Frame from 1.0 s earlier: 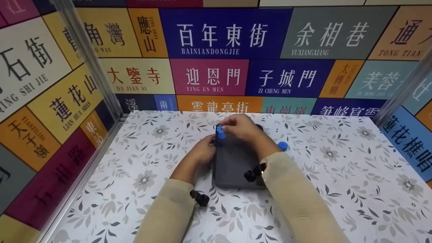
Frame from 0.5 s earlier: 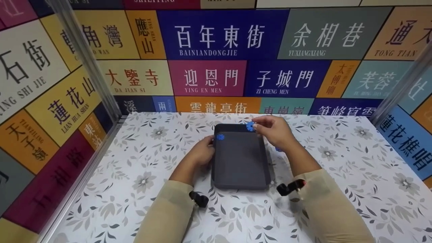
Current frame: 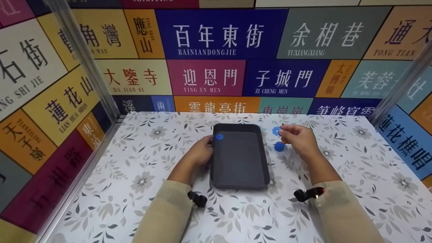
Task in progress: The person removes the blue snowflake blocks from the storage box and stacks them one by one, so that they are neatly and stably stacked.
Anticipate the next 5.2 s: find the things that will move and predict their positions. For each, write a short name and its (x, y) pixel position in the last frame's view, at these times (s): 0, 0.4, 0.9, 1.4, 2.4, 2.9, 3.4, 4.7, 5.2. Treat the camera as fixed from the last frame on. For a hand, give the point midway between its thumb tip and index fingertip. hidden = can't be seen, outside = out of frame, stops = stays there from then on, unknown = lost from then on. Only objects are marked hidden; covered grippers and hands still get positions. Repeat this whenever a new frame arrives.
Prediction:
blue snowflake block: (276, 131) (281, 140) (279, 144) (279, 145) hidden hidden (279, 146) stops
right hand: (284, 127) (289, 135) (288, 139) (287, 140) (260, 129) (241, 116) (229, 116) (225, 130) (225, 132)

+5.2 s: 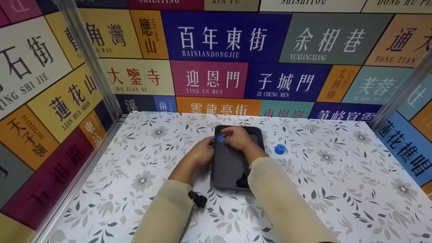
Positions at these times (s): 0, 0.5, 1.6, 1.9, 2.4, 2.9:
blue snowflake block: (220, 138) (222, 138) (245, 122) (270, 129) (283, 141) (281, 146)
right hand: (226, 134) (227, 135) (251, 117) (276, 125) (290, 137) (288, 140)

